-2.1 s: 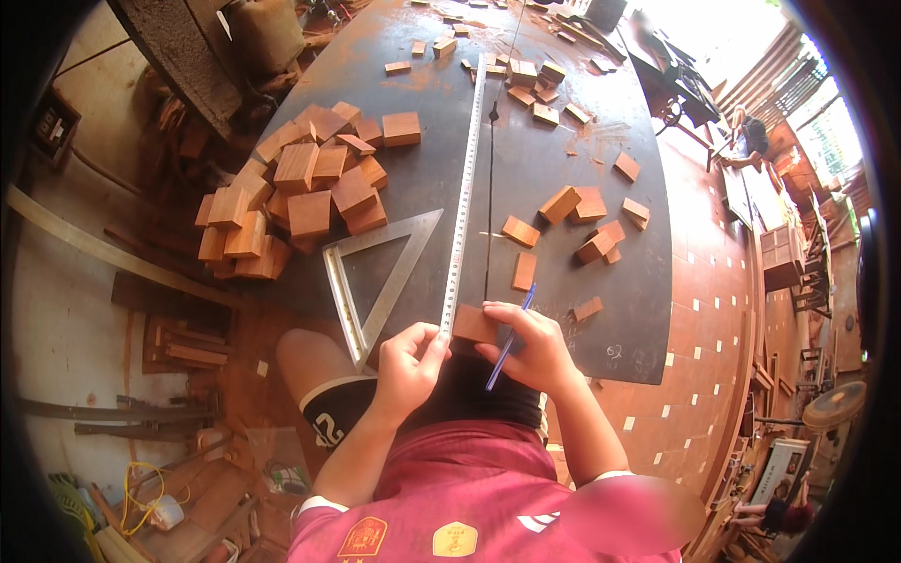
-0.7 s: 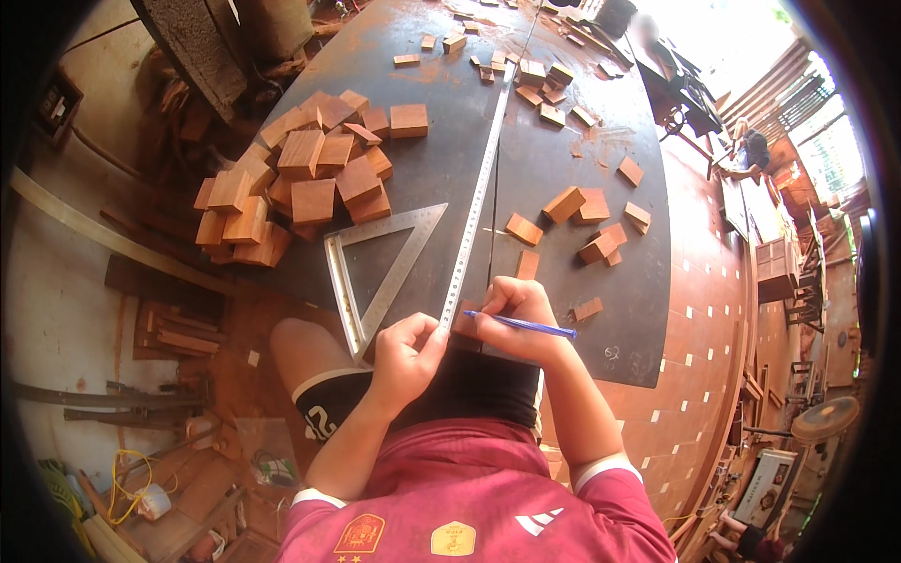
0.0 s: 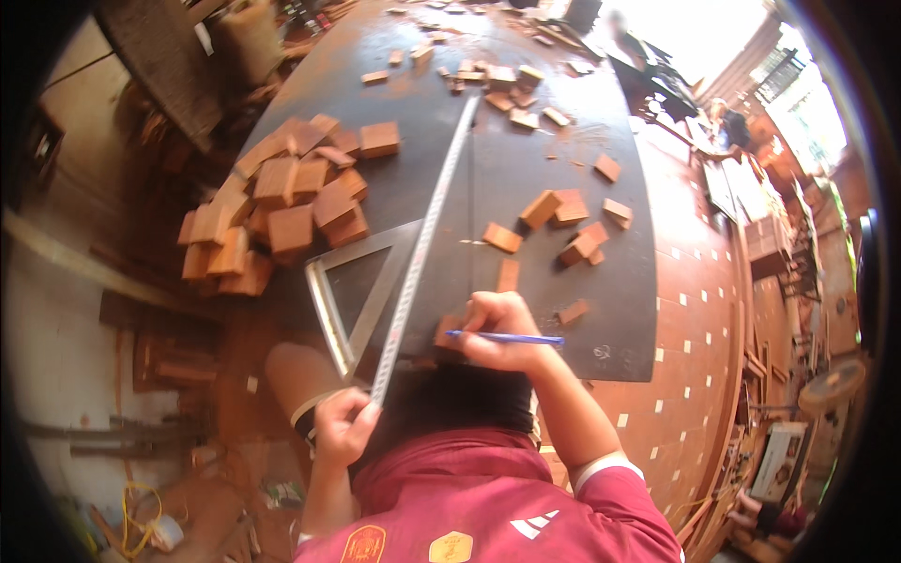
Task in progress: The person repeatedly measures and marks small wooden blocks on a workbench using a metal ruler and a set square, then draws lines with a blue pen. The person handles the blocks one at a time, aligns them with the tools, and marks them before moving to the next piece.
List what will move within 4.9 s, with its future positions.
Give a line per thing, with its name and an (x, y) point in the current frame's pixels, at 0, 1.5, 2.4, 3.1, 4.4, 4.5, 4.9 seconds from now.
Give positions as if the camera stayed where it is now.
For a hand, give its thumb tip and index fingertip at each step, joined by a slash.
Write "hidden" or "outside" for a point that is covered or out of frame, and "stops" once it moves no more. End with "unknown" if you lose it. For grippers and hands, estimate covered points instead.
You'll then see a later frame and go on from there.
long metal ruler: (424, 242) (407, 192) (414, 205) (402, 202) (397, 213) (396, 209) (391, 218)
blue pen: (505, 338) (460, 359) (487, 338) (482, 338) (474, 339) (470, 337) (518, 324)
small reddish wooden block: (455, 334) (431, 328) (440, 327) stops
left hand: (372, 406)/(370, 415) (386, 340)/(391, 347) (417, 351)/(419, 355) (420, 350)/(419, 355) (415, 347)/(418, 353) (415, 346)/(417, 352) (403, 352)/(407, 354)
right hand: (459, 334)/(477, 334) (419, 348)/(439, 344) (443, 336)/(457, 334) (438, 337)/(455, 336) (432, 336)/(454, 332) (433, 333)/(453, 332) (473, 306)/(483, 307)

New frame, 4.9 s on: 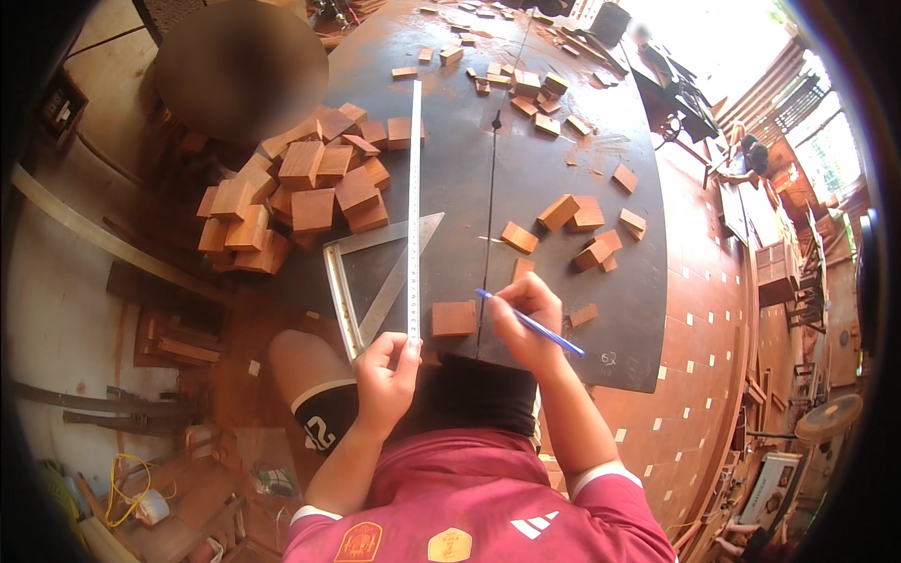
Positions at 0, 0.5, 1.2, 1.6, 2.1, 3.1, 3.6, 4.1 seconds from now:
metal triangular set square: (374, 273) (375, 277) (361, 313) (394, 318) (413, 324) (420, 327) stops
blue pen: (531, 322) (486, 332) (492, 327) (510, 330) (522, 327) (519, 313) stops
small reddish wooden block: (453, 318) (463, 313) (466, 307) (471, 312) stops
left hand: (414, 341)/(417, 344) (346, 317)/(329, 320) (337, 363)/(340, 358) (381, 392)/(377, 374) (408, 397)/(404, 386) (417, 400)/(410, 385) (421, 402)/(414, 387) (421, 400)/(415, 394)
right hand: (488, 300)/(498, 303) (455, 338)/(475, 289) (463, 335)/(481, 286) (479, 322)/(494, 291) (489, 308)/(491, 299) (483, 296)/(491, 302) stops

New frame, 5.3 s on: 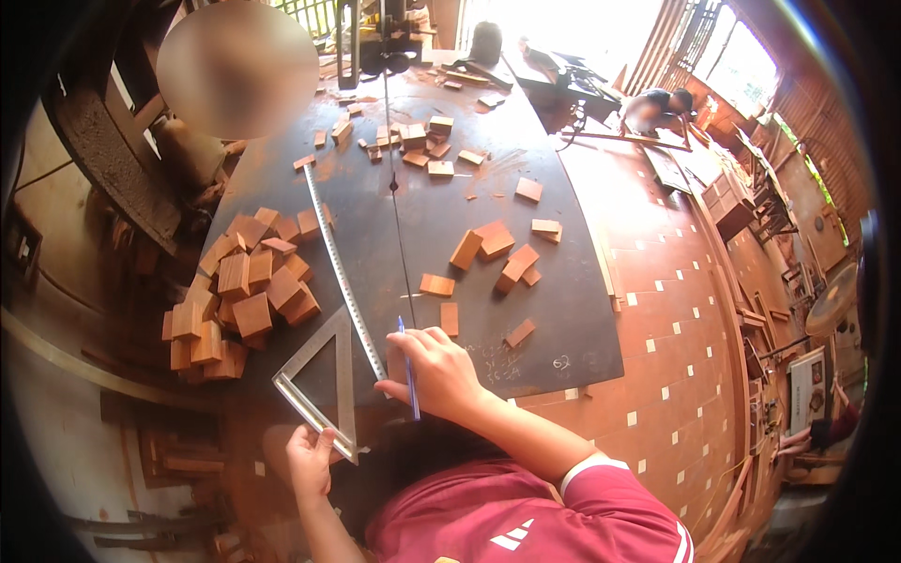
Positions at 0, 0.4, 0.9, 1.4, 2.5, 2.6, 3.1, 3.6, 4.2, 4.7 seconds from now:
long metal ruler: (339, 273) (339, 273) (345, 272) (342, 269) (344, 301) (350, 303) (358, 298) (348, 298) (335, 283) (359, 278)
metal triangular set square: (322, 383) (319, 362) stops
blue pen: (408, 367) (463, 345) (458, 349) (455, 343) (464, 351) (457, 356) (473, 363) (466, 354) (447, 363) (443, 368)
small reddish wooden block: (398, 363) (434, 341) (441, 336) (436, 338) (432, 351) (438, 354) (425, 356) (428, 349) (415, 366) (413, 362)
left hand: (326, 426)/(322, 421) (318, 422)/(283, 406) (386, 383)/(364, 374) (375, 381)/(359, 369) (373, 417)/(370, 411) (378, 423)/(375, 415) (391, 426)/(387, 414) (391, 429)/(386, 416) (386, 415)/(382, 403) (397, 401)/(393, 386)
right hand: (387, 381)/(399, 336) (445, 343)/(449, 314) (435, 353)/(449, 317) (432, 353)/(445, 311) (446, 373)/(438, 326) (444, 378)/(430, 333) (432, 366)/(444, 334) (435, 363)/(447, 321) (436, 384)/(417, 332) (416, 391)/(422, 330)

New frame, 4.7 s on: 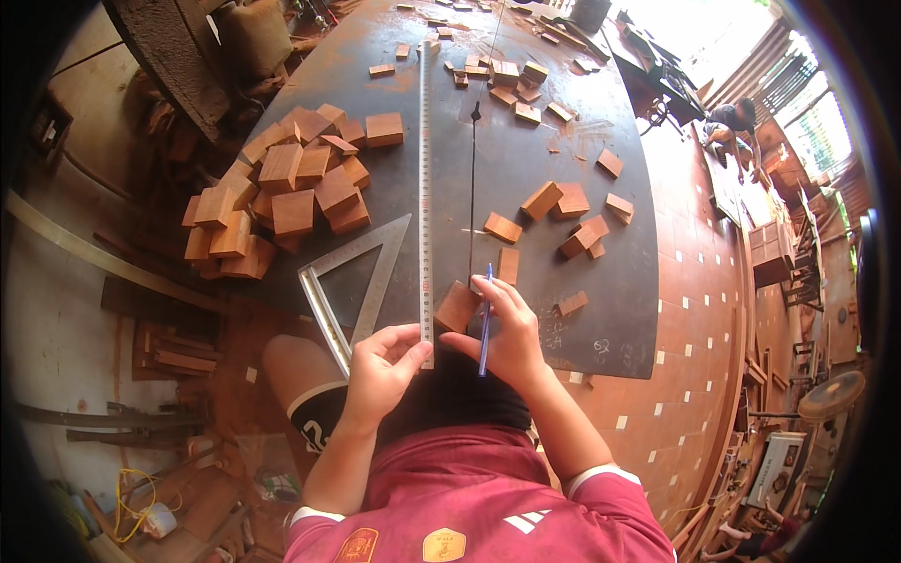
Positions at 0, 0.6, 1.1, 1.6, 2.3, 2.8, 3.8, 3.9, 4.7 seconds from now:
long metal ruler: (425, 201) (404, 188) (415, 188) (414, 189) (412, 187) (412, 187) (402, 183) (401, 182) (416, 202)
blue pen: (486, 321) (474, 329) (518, 322) (487, 323) (486, 318) (484, 319) (485, 322) (491, 322) (478, 315)
small reddish wooden block: (458, 307) (446, 315) (439, 315) (439, 315) (439, 315) (439, 315) (439, 315) (439, 315) (454, 305)
left hand: (427, 345)/(426, 328) (419, 322)/(416, 305) (420, 307)/(420, 295) (420, 310)/(419, 295) (418, 312)/(417, 296) (417, 312)/(417, 297) (414, 309)/(409, 292) (412, 306)/(404, 288) (336, 341)/(330, 334)
right hand: (450, 339)/(476, 275) (444, 336)/(460, 292) (476, 307)/(478, 276) (443, 320)/(454, 315) (441, 321)/(457, 320) (439, 322)/(457, 321) (443, 318)/(457, 319) (446, 315)/(457, 316) (441, 332)/(473, 271)

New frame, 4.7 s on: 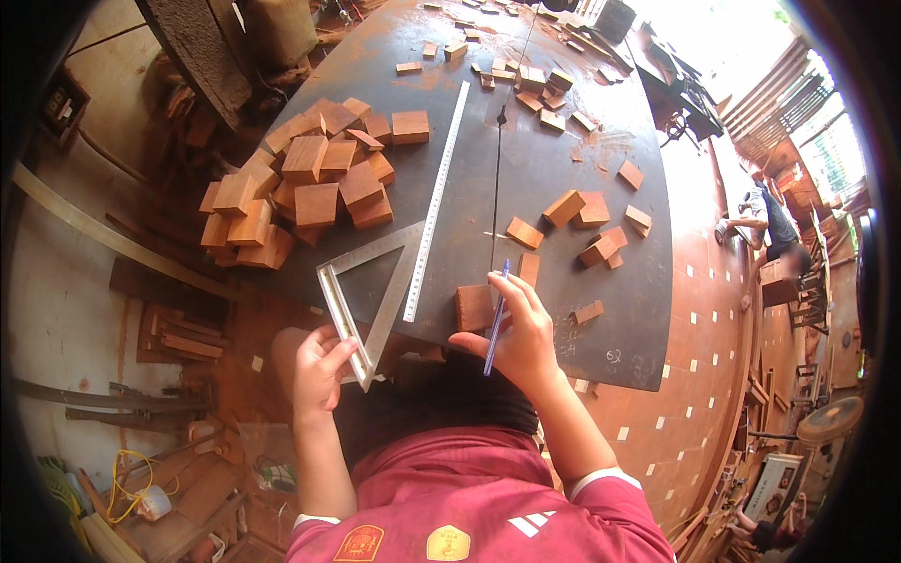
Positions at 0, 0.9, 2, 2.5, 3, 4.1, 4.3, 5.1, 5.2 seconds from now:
metal triangular set square: (370, 289) (425, 323) (432, 322) (429, 319) (427, 320) (356, 291) (363, 285) (367, 268) (367, 268)
blue pen: (497, 318) (525, 325) (525, 315) (527, 313) (523, 316) (517, 325) (486, 309) (505, 333) (508, 327)
left hand: (350, 336)/(344, 329) (423, 393)/(414, 365) (435, 389)/(425, 369) (424, 385)/(413, 365) (422, 385)/(412, 363) (349, 347)/(343, 334) (352, 334)/(346, 324) (409, 318)/(391, 300) (411, 319)/(394, 302)
right hand: (458, 334)/(494, 274) (495, 310)/(503, 279) (487, 299)/(498, 306) (491, 296)/(500, 301) (490, 296)/(497, 300) (471, 312)/(504, 293) (448, 309)/(490, 280) (485, 335)/(499, 288) (491, 336)/(501, 285)

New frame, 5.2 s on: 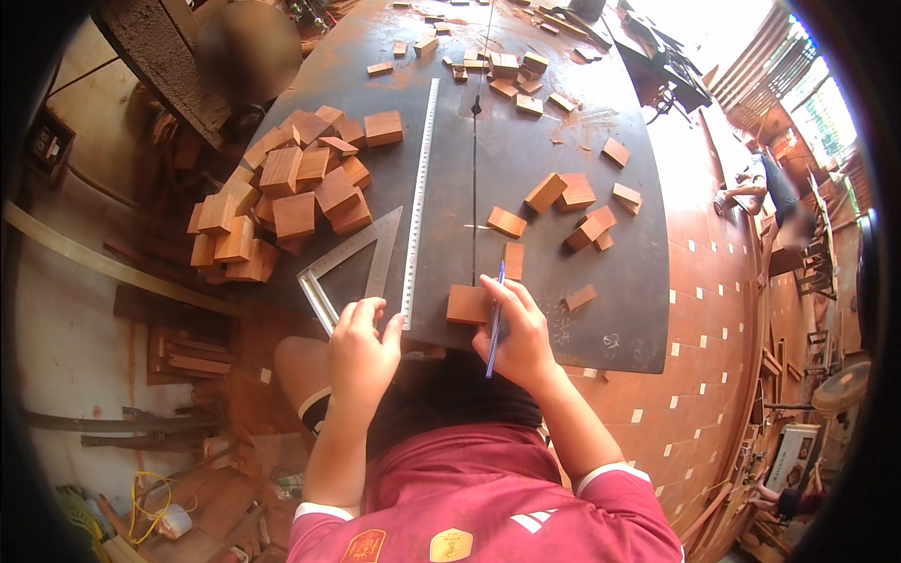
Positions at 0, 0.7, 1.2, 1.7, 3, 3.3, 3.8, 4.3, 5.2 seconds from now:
metal triangular set square: (352, 270) (352, 270) (352, 270) (352, 270) (352, 270) (352, 270) (354, 285) (359, 307) (419, 319)
blue pen: (496, 320) (491, 319) (488, 322) (503, 327) (494, 319) (495, 317) (489, 320) (487, 312) (520, 314)
small reddish wooden block: (469, 304) (463, 305) (454, 311) (450, 310) (450, 310) (450, 310) (455, 310) (464, 304) (469, 305)
left hand: (399, 319)/(380, 304) (417, 314)/(414, 310) (423, 307)/(423, 304) (430, 311)/(429, 308) (430, 310)/(430, 307) (428, 309)/(428, 306) (328, 316)/(306, 317) (356, 366)/(353, 347) (429, 392)/(420, 374)
right hand: (480, 330)/(484, 277) (474, 326)/(475, 281) (467, 329)/(469, 286) (465, 318)/(472, 311) (453, 319)/(473, 317) (453, 316)/(472, 314) (461, 334)/(467, 286) (458, 331)/(475, 270) (481, 300)/(489, 297)

